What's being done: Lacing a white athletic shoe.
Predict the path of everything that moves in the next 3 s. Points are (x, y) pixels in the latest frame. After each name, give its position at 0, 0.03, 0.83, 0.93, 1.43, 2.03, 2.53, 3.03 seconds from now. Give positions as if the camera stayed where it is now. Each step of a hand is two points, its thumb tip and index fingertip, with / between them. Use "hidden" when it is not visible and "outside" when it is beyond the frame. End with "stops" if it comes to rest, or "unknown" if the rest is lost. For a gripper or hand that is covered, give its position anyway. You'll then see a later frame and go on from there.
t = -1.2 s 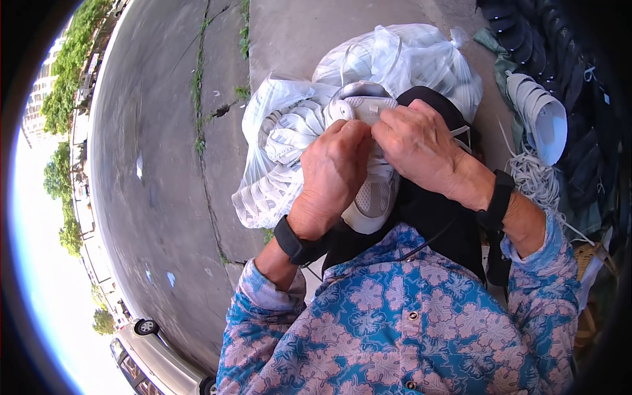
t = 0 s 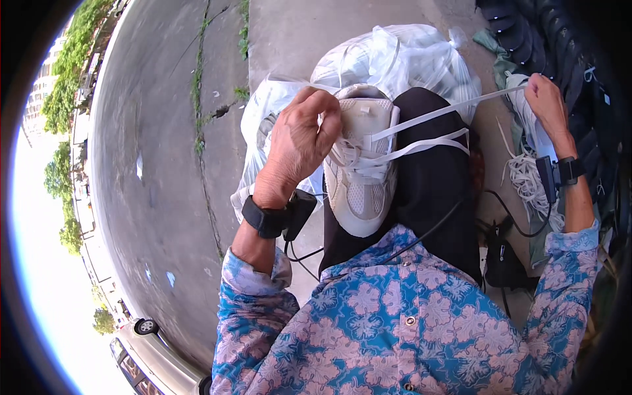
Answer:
flat white shoelace: (405, 126) (402, 128) (388, 137) (387, 133) (393, 131) (395, 137) (397, 135) (391, 140)
left hand: (333, 113)/(333, 112) (332, 112)/(331, 111) (343, 150)/(343, 143) (341, 151)/(341, 144) (344, 149)/(342, 144) (344, 143)/(343, 140) (374, 148)/(375, 142) (378, 147)/(378, 146)
right hand: (519, 85)/(524, 88) (535, 90)/(540, 93) (413, 130)/(419, 124) (425, 119)/(430, 115) (432, 120)/(438, 114) (452, 125)/(457, 134) (430, 136)/(431, 133) (404, 158)/(407, 153)

